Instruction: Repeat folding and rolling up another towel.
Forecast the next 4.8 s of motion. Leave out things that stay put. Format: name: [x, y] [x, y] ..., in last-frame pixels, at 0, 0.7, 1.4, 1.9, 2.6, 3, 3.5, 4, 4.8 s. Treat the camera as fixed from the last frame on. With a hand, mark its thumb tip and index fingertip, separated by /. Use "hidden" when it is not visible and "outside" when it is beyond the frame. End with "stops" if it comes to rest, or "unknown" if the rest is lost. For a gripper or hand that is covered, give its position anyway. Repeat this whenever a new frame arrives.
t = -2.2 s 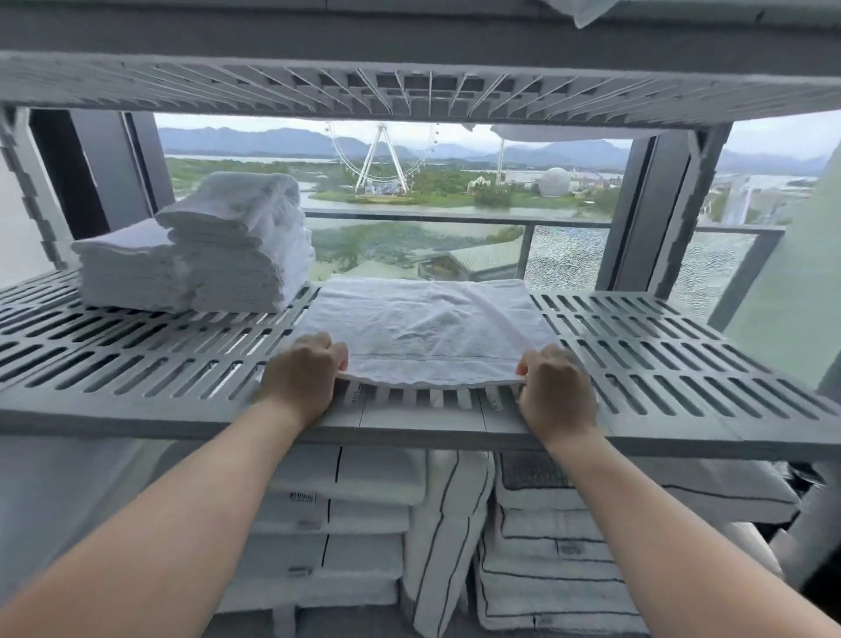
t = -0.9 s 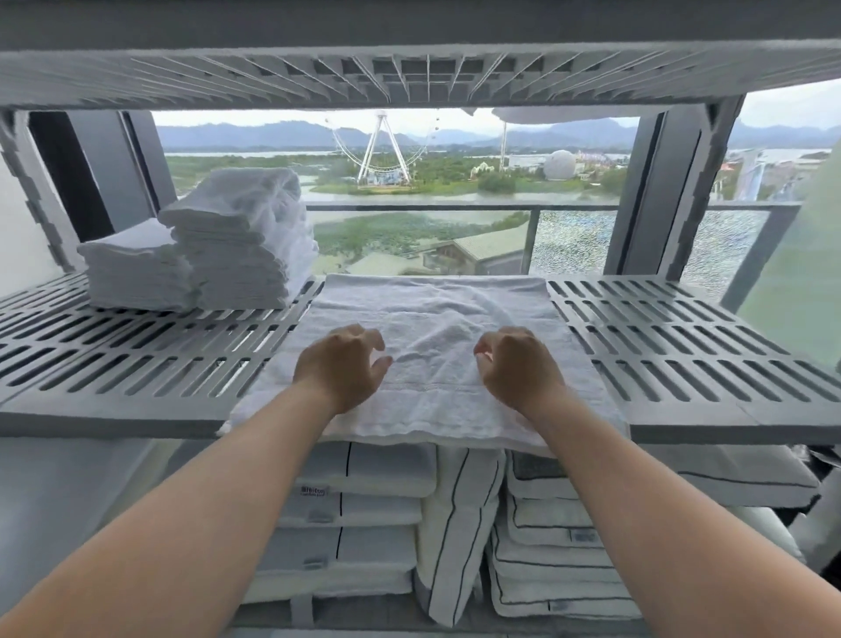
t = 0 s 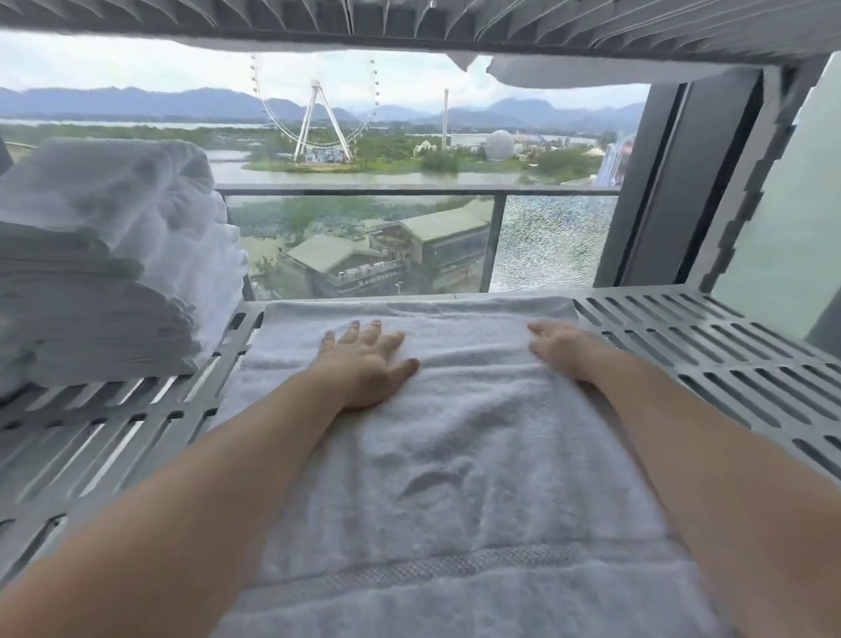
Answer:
white towel: [440, 441] [429, 414] [430, 423] [438, 452] [450, 490] [447, 484] [453, 481] [454, 479] [459, 493]
left hand: [415, 360]/[400, 329] [350, 319]/[356, 290] [355, 323]/[356, 306] [312, 319]/[336, 303] [296, 418]/[318, 397] [299, 419]/[311, 414] [349, 411]/[362, 410] [339, 411]/[356, 412] [251, 425]/[282, 413]
right hand: [529, 343]/[530, 326] [492, 306]/[478, 299] [499, 298]/[495, 295] [542, 314]/[527, 303] [576, 402]/[557, 406] [584, 407]/[571, 401] [594, 412]/[583, 408] [607, 406]/[591, 418] [384, 432]/[387, 423]

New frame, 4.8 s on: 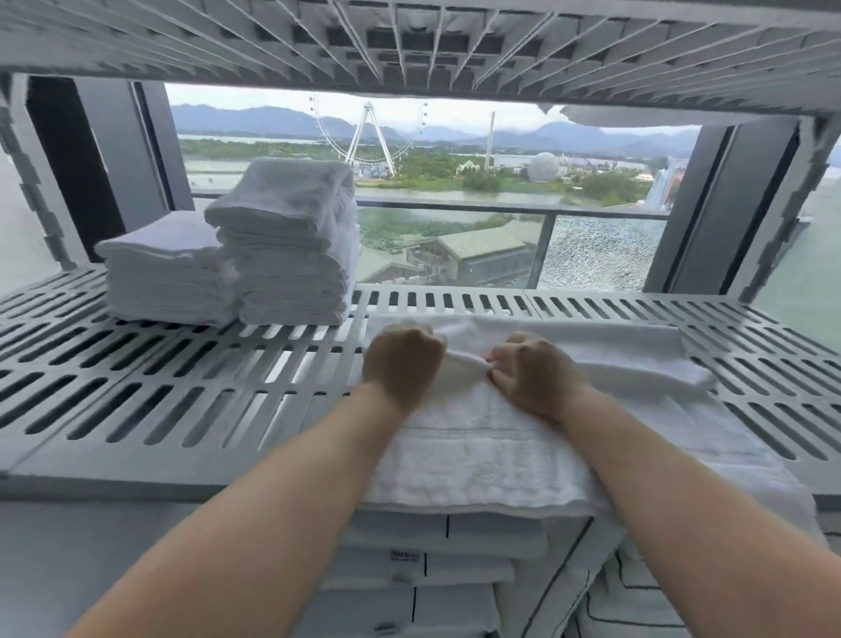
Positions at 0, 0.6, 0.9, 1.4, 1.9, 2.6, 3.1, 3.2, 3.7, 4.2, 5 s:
white towel: [545, 405] [532, 409] [523, 413] [531, 416] [510, 409] [532, 415] [566, 425] [569, 428] [597, 420] [612, 390] [525, 365]
left hand: [407, 348]/[422, 345] [399, 360]/[421, 361] [419, 357]/[422, 366] [477, 373]/[442, 347] [597, 361]/[566, 338] [604, 388]/[603, 373] [615, 464]/[614, 452] [638, 496]/[618, 459] [574, 455]/[580, 439] [560, 369]/[550, 348] [538, 323]/[529, 328]
right hand: [491, 364]/[490, 362] [527, 369]/[510, 363] [537, 366]/[517, 374] [567, 359]/[568, 346] [610, 372]/[608, 352] [721, 396]/[696, 399] [671, 454]/[655, 443] [666, 490]/[660, 466] [766, 469]/[738, 454] [756, 377]/[726, 370] [670, 315]/[668, 322]

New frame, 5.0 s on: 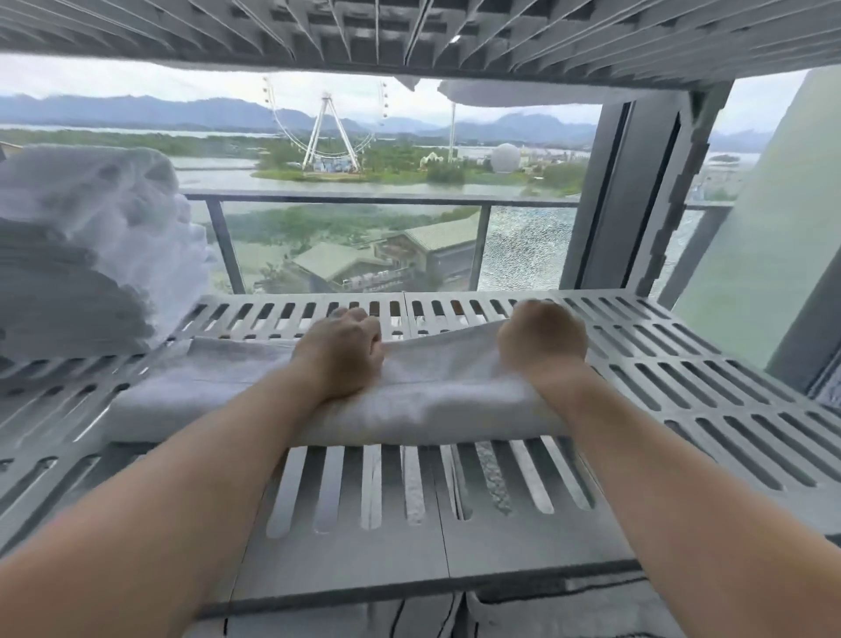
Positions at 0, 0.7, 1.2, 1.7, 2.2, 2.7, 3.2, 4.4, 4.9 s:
white towel: [361, 392] [362, 388] [375, 394] [367, 393] [359, 387] [345, 387] [355, 387] [353, 382] [259, 375]
left hand: [376, 340]/[372, 346] [381, 338]/[353, 336] [297, 350]/[288, 345] [286, 333]/[273, 319] [257, 327]/[282, 320] [362, 354]/[374, 352] [415, 366]/[408, 345] [371, 346]/[364, 353] [204, 344]/[209, 348]
right hand: [525, 323]/[525, 330] [473, 331]/[469, 328] [383, 360]/[391, 355] [301, 346]/[313, 346] [304, 345]/[320, 338] [361, 369]/[375, 369] [502, 365]/[546, 360] [465, 295]/[481, 296] [249, 295]/[284, 261]

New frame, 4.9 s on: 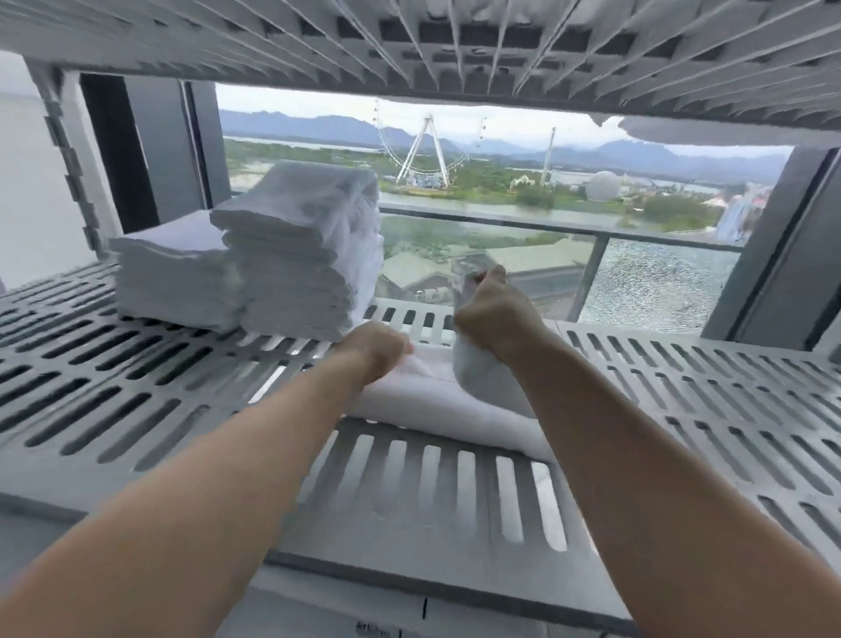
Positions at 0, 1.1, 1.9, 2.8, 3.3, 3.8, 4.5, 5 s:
white towel: [453, 381] [445, 376] [453, 382] [288, 232] [138, 160] [202, 202] [198, 198] [211, 204]
left hand: [407, 344]/[404, 348] [408, 255]/[428, 280] [419, 343]/[406, 345] [187, 241]/[242, 196] [35, 179]/[77, 130] [132, 208]/[161, 203] [139, 198]/[170, 212] [155, 205]/[199, 234]
right hand: [468, 308]/[492, 281] [357, 364]/[356, 350] [445, 367]/[475, 404] [294, 257]/[314, 194] [129, 169]/[134, 120] [207, 219]/[222, 209] [108, 240]/[149, 202] [132, 263]/[174, 223]

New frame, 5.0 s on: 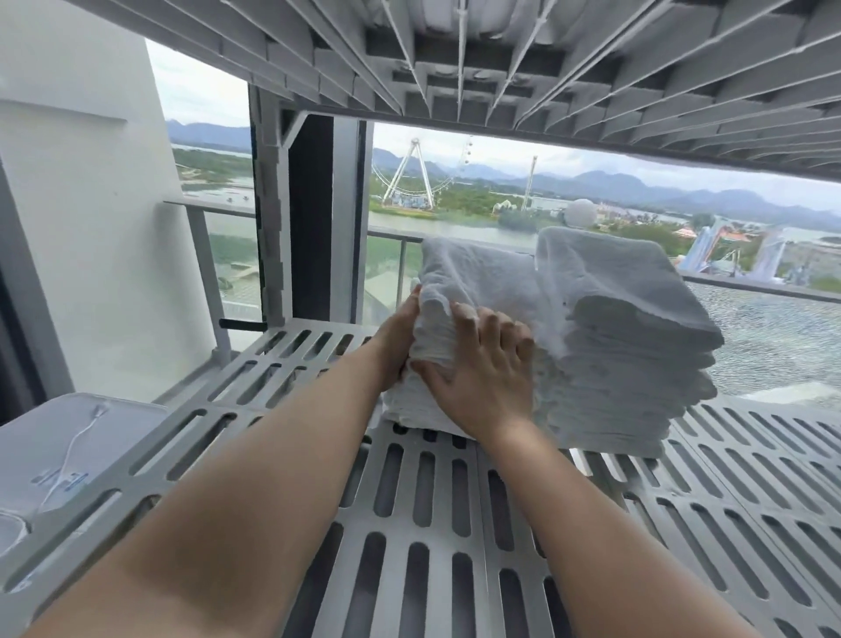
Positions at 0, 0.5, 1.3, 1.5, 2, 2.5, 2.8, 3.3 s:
white towel: [484, 280] [482, 281] [467, 274] stops
left hand: [429, 284]/[456, 314] [425, 300]/[446, 320] [573, 276]/[562, 262] [639, 289]/[619, 269] [689, 281]/[646, 257] [686, 292]/[632, 275] [701, 285]/[649, 284] [629, 387]/[645, 301]
right hand: [419, 361]/[461, 308] [412, 371]/[452, 305] [756, 295]/[718, 286] [739, 331]/[707, 336] [701, 347]/[665, 349] [649, 354]/[620, 354] [672, 351]/[639, 350] [707, 352]/[670, 336]

